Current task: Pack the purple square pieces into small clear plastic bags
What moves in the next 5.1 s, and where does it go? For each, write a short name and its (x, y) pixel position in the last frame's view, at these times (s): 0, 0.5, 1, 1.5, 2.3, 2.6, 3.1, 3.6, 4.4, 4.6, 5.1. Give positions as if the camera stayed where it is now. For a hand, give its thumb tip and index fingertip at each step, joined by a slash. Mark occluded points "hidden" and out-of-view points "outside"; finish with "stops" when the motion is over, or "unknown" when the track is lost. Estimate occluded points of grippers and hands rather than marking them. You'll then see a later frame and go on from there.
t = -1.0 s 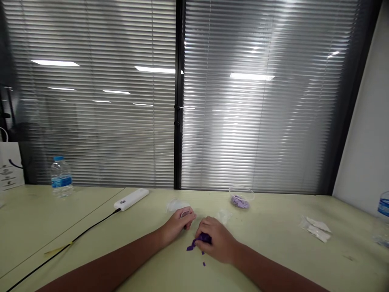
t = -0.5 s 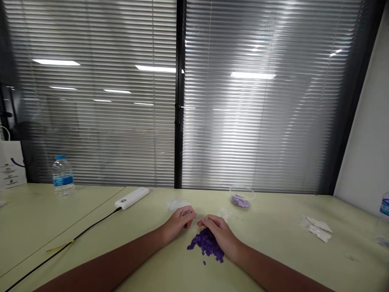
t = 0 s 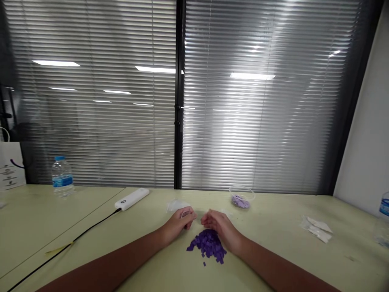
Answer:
small clear plastic bag: (185, 214) (186, 214) (186, 214) (187, 215) (187, 217) (187, 217) (187, 218) (188, 218) (195, 235) stops
left hand: (198, 214)/(190, 223) (198, 214)/(191, 223) (199, 214)/(192, 223) (199, 216)/(193, 223) (200, 219)/(194, 225) (200, 219)/(194, 224) (201, 218)/(194, 224) (200, 221)/(194, 225) (201, 244)/(200, 238) (202, 247)/(198, 237) (203, 249)/(199, 238)
right hand: (209, 209)/(204, 221) (208, 210)/(208, 221) (200, 236)/(195, 228) (194, 254)/(197, 245) (201, 223)/(205, 234) (204, 224)/(212, 232) (206, 252)/(216, 240) (206, 235)/(217, 240) (197, 228)/(200, 240) (197, 228)/(201, 242) (197, 231)/(202, 244)

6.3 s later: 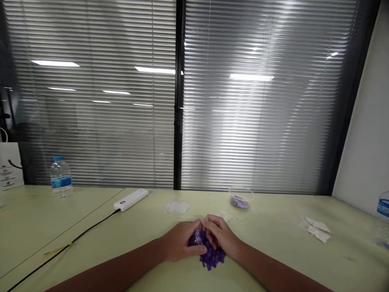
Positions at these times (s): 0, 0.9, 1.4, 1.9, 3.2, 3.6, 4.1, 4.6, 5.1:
pile of dark purple square pieces: (211, 254) (204, 247) (205, 246) (203, 240) (209, 252) (209, 251) (207, 252) (207, 255) (208, 258)
small clear plastic bag: hidden (182, 218) (186, 222) (194, 222) (199, 236) (198, 235) (198, 235) (198, 236) (196, 238)
right hand: (202, 220)/(205, 231) (201, 271)/(210, 246) (204, 243)/(210, 237) (200, 263)/(201, 232) (199, 221)/(206, 238) (201, 220)/(207, 232) (207, 234)/(200, 227) (208, 233)/(199, 227) (205, 235)/(206, 237)

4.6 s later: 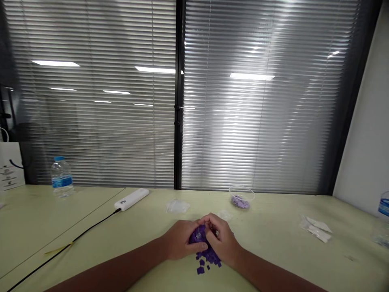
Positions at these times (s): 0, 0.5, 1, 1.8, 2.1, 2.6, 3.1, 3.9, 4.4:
small clear plastic bag: (198, 235) (197, 238) (200, 234) (211, 234) (204, 216) (198, 209) (201, 214) (201, 214) (204, 208)
left hand: (208, 246)/(208, 235) (208, 255)/(203, 236) (202, 228)/(198, 231) (200, 230)/(199, 232) (199, 220)/(194, 229) (193, 212)/(190, 221) (196, 216)/(192, 225) stops
right hand: (209, 233)/(199, 226) (205, 234)/(206, 236) (204, 217)/(210, 228) (204, 218)/(212, 229) (206, 214)/(210, 232) (208, 215)/(207, 225) (208, 223)/(211, 232) (205, 223)/(209, 233) (215, 212)/(214, 222)

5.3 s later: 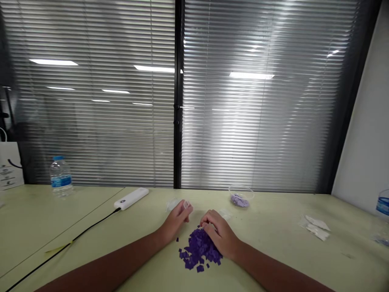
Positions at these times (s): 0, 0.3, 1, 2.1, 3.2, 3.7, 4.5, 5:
pile of dark purple square pieces: (201, 248) (195, 256) (194, 256) (199, 249) (203, 245) (200, 243) (207, 245) (208, 245)
right hand: (204, 223)/(203, 229) (193, 282)/(182, 249) (187, 265)/(181, 258) (191, 261)/(183, 248) (195, 245)/(195, 244) (196, 243)/(198, 245) (203, 222)/(204, 229) (210, 208)/(204, 221)

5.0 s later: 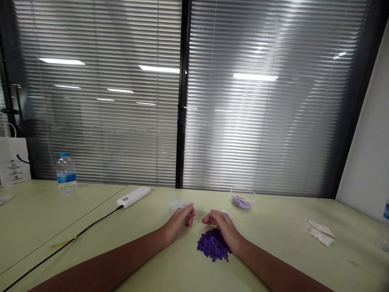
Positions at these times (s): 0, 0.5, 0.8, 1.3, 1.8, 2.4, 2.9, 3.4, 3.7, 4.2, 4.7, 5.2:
small clear plastic bag: hidden hidden hidden hidden hidden hidden (193, 217) (194, 217) (193, 216) (192, 215) (195, 215) (199, 230)
left hand: (194, 203)/(195, 218) (195, 204)/(195, 218) (195, 204)/(195, 218) (195, 204)/(195, 218) (195, 204)/(196, 219) (195, 205)/(195, 219) (201, 223)/(196, 226) (200, 227)/(195, 221) (200, 224)/(199, 215) (202, 217)/(199, 215) (203, 216)/(200, 216) (208, 241)/(200, 232)
right hand: (212, 209)/(206, 222) (225, 200)/(221, 214) (226, 199)/(220, 217) (225, 198)/(214, 218) (221, 204)/(213, 222) (221, 202)/(213, 220) (212, 245)/(205, 240) (210, 243)/(207, 240) (210, 246)/(206, 242) (210, 244)/(207, 241) (212, 234)/(210, 236) (208, 226)/(207, 230)

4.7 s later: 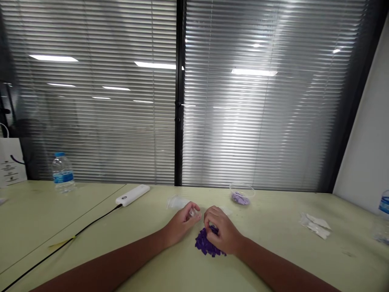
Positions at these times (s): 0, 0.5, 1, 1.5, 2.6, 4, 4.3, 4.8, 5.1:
small clear plastic bag: (194, 213) (198, 227) (198, 225) (202, 216) (199, 213) (202, 218) (203, 218) (200, 213) (200, 213)
left hand: (202, 213)/(200, 213) (207, 237)/(200, 229) (207, 232)/(203, 226) (204, 223)/(205, 217) (201, 209)/(197, 219) (204, 220)/(203, 224) (204, 219)/(204, 223) (201, 214)/(196, 221) (202, 215)/(197, 222)
right hand: (211, 230)/(209, 232) (208, 222)/(206, 227) (203, 228)/(200, 231) (208, 220)/(204, 223) (210, 230)/(207, 231) (209, 213)/(206, 216) (209, 213)/(206, 216) (209, 233)/(203, 231) (209, 229)/(205, 230)

